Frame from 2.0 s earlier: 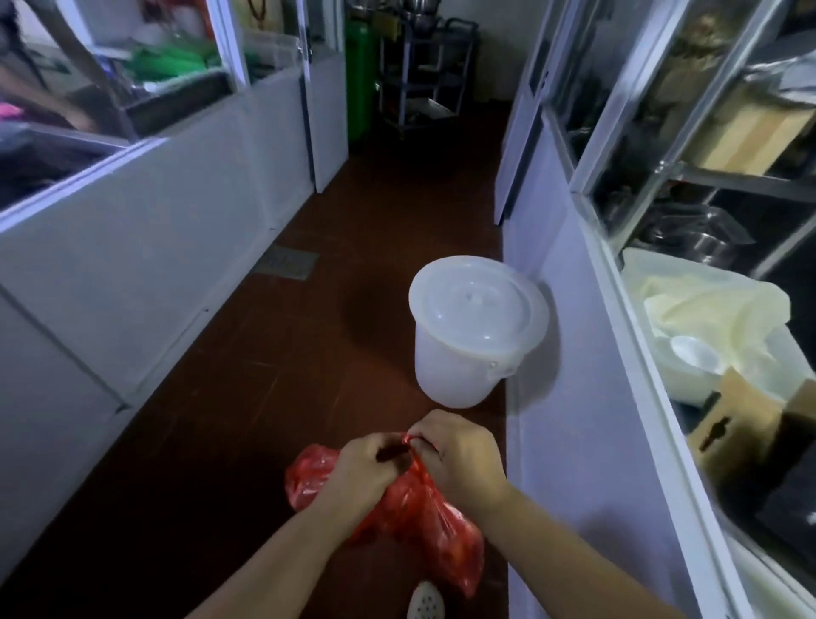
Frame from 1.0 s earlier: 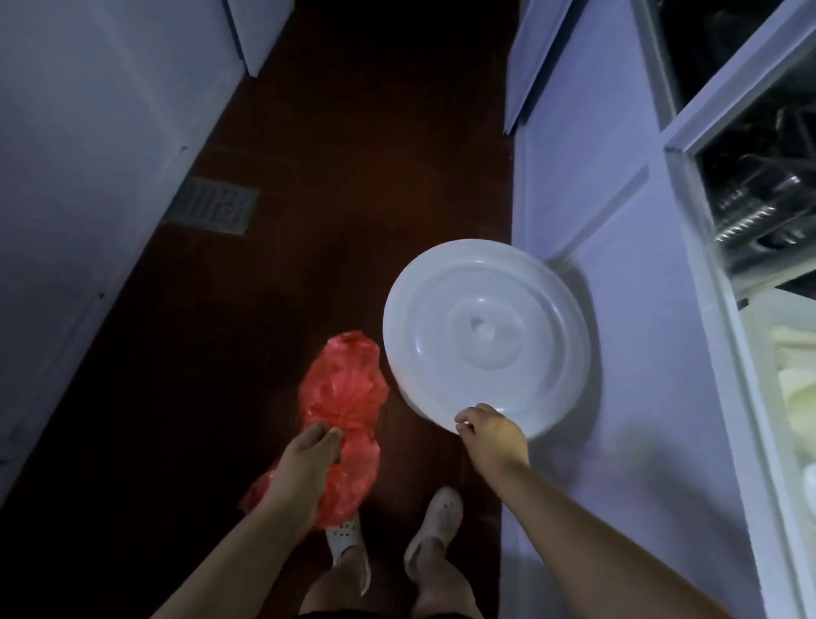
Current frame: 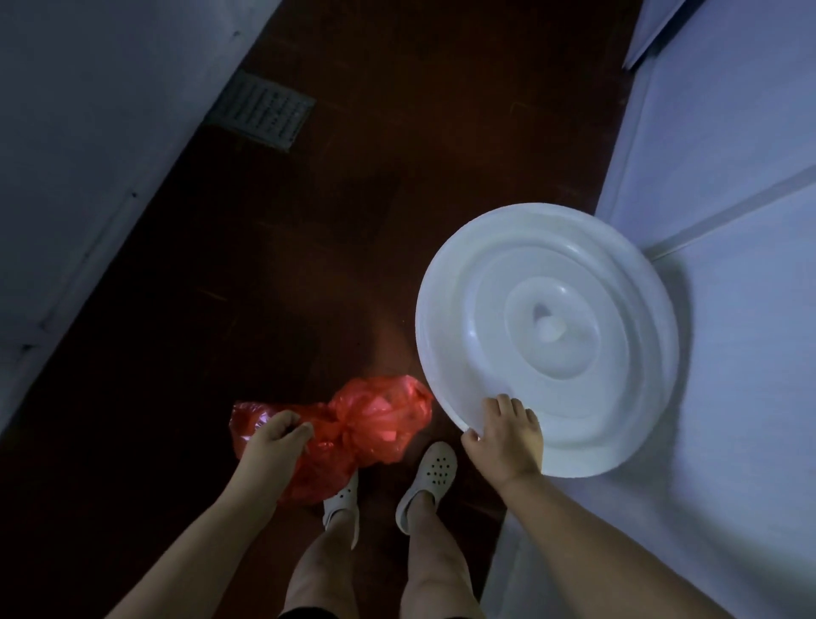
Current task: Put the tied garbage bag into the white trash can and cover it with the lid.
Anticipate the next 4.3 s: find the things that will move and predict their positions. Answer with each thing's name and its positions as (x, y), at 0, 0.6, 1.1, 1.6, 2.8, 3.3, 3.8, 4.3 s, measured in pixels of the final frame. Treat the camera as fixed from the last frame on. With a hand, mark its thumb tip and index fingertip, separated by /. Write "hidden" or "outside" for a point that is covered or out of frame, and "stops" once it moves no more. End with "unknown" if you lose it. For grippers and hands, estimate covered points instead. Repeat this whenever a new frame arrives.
tied red garbage bag: (334, 434) (282, 417) (596, 354) (662, 306) (569, 303) hidden hidden hidden
white trash can lid: (547, 336) (566, 331) (795, 199) (765, 231) (638, 296) (550, 339) (548, 330) (549, 328)
left hand: (310, 426)/(311, 439) (287, 339)/(297, 370) (711, 115)/(662, 161) (643, 279)/(648, 284) (648, 225)/(679, 195) (465, 361)/(497, 347) (416, 372)/(449, 361) (419, 381)/(449, 371)
right hand: (478, 449)/(490, 432) (663, 356)/(684, 376) outside outside (684, 341)/(694, 342) (484, 439)/(514, 409) (469, 441)/(487, 416) (477, 450)/(495, 421)

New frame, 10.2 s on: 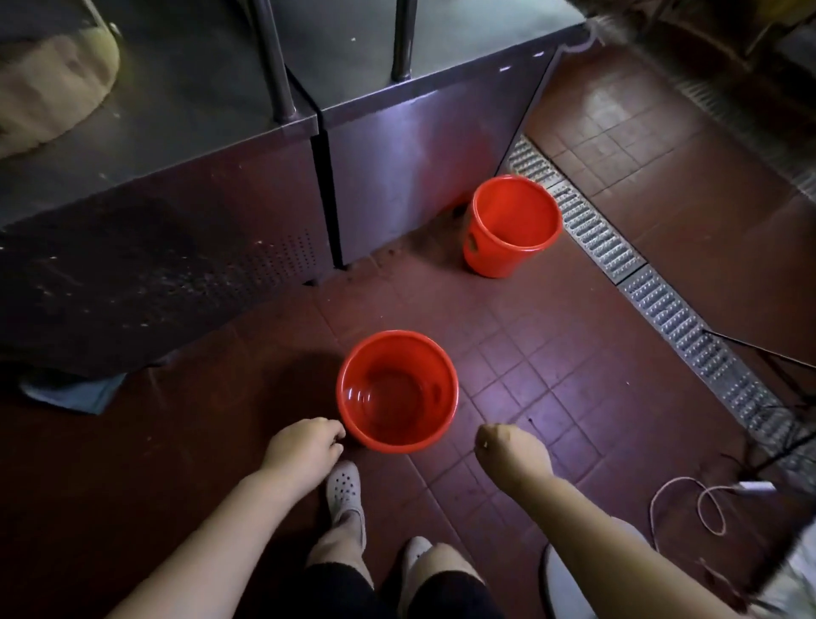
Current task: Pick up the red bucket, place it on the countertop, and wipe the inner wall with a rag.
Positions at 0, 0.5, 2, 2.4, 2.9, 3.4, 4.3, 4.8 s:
red plastic bucket: (396, 391) (396, 391) (617, 227) (674, 146) (703, 68) outside outside outside
left hand: (340, 437)/(347, 427) (342, 386)/(341, 381) (572, 176)/(562, 160) (627, 84)/(620, 72) (675, 10)/outside outside outside outside
right hand: (482, 436)/(482, 442) (452, 382)/(450, 384) (747, 207)/(756, 194) (805, 113)/outside (813, 30)/outside outside outside outside

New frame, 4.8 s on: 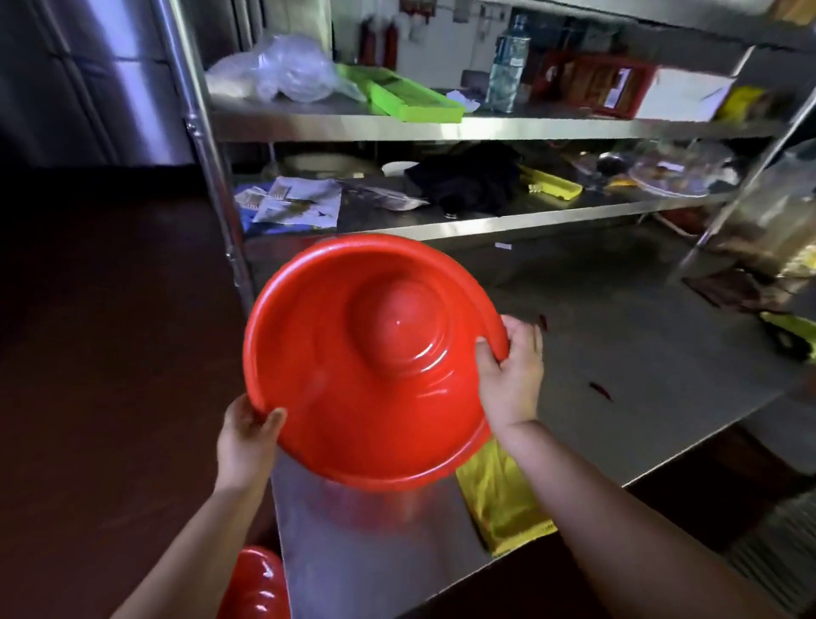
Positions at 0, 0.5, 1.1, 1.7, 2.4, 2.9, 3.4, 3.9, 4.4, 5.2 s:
red plastic bucket: (377, 360) (352, 346) (354, 347) (378, 378) (385, 384) (389, 381) (376, 397) (364, 402) (379, 410) (391, 403)
yellow rag with black trim: (505, 498) (505, 498) (495, 460) (350, 475) (364, 420) (377, 398) (338, 450) (368, 403) (323, 471) (366, 405)
left hand: (280, 410)/(268, 398) (290, 433)/(284, 437) (292, 431)/(282, 433) (279, 450)/(270, 444) (271, 445)/(263, 427) (275, 457)/(269, 454) (256, 455)/(247, 450) (242, 461)/(238, 445) (251, 465)/(250, 456) (264, 463)/(261, 451)
right hand: (481, 341)/(493, 323) (479, 461)/(488, 461) (503, 469)/(507, 460) (314, 482)/(324, 461) (328, 413)/(348, 388) (336, 394)/(357, 373) (303, 455)/(310, 413) (331, 402)/(343, 375) (285, 490)/(289, 442) (326, 409)/(340, 377)

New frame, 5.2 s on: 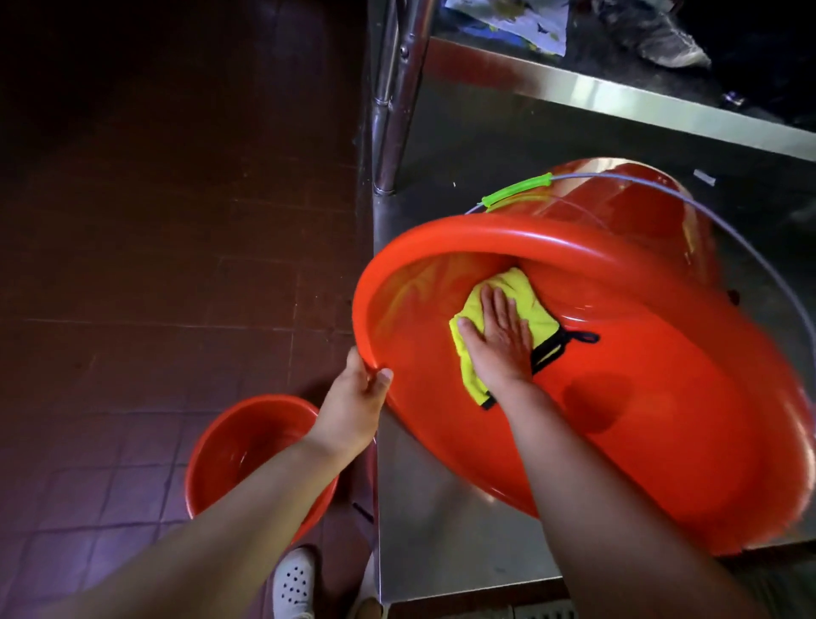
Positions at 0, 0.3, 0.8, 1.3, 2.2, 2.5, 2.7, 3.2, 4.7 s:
red plastic bucket: (587, 360) (604, 376) (575, 342) (566, 348) (565, 357) (573, 379) (586, 369) (568, 370) (576, 362)
yellow rag with black trim: (505, 332) (456, 394) (513, 319) (445, 395) (460, 394) (469, 377) (510, 339) (449, 390) (511, 339)
left hand: (388, 366)/(385, 349) (397, 369)/(399, 353) (370, 322)/(336, 300) (375, 376)/(375, 354) (377, 394)/(379, 374) (363, 357)/(365, 350) (370, 328)/(369, 326) (368, 386)/(372, 374) (373, 334)/(362, 325)
right hand: (461, 321)/(487, 287) (409, 404)/(434, 352) (475, 304)/(494, 274) (398, 401)/(419, 351) (411, 399)/(432, 350) (433, 383)/(445, 334) (477, 330)/(494, 295) (401, 397)/(424, 345) (477, 343)/(487, 300)

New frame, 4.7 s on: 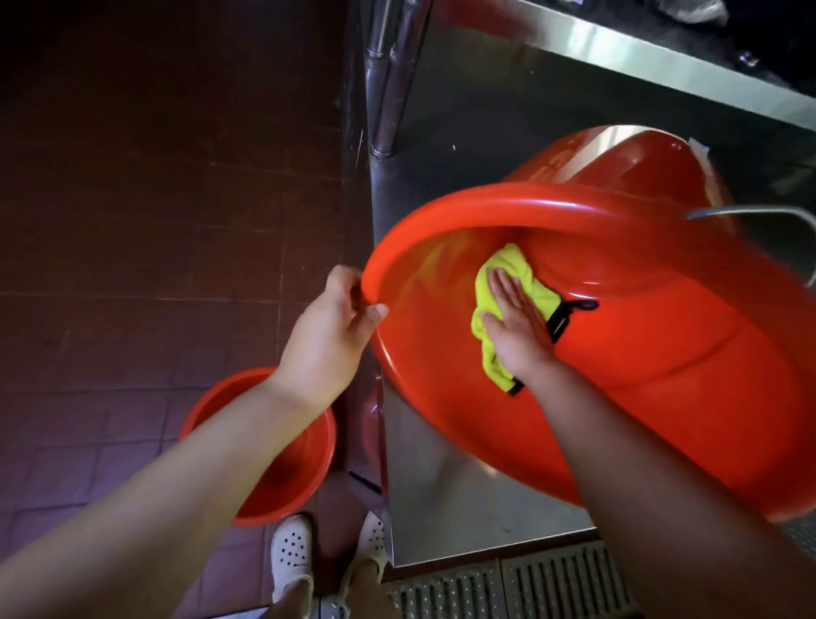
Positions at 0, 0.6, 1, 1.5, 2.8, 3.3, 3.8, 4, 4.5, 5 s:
red plastic bucket: (599, 329) (603, 333) (600, 303) (595, 317) (607, 342) (601, 336) (625, 367) (636, 369) (612, 346) (620, 338)
yellow rag with black trim: (516, 309) (474, 367) (494, 306) (496, 304) (454, 351) (539, 307) (466, 369) (514, 340) (518, 328) (482, 341)
left hand: (386, 303)/(375, 294) (399, 365)/(397, 354) (375, 301)/(372, 294) (400, 354)/(404, 334) (392, 325)/(390, 322) (389, 331)/(389, 308) (399, 349)/(394, 327) (405, 323)/(404, 302) (378, 340)/(373, 324) (392, 297)/(385, 270)
right hand: (483, 313)/(492, 269) (427, 379)/(441, 323) (463, 309)/(471, 263) (455, 297)/(480, 259) (416, 371)/(435, 309) (500, 301)/(512, 263) (430, 390)/(446, 326) (485, 345)/(492, 298) (477, 325)/(494, 280) (452, 352)/(455, 298)

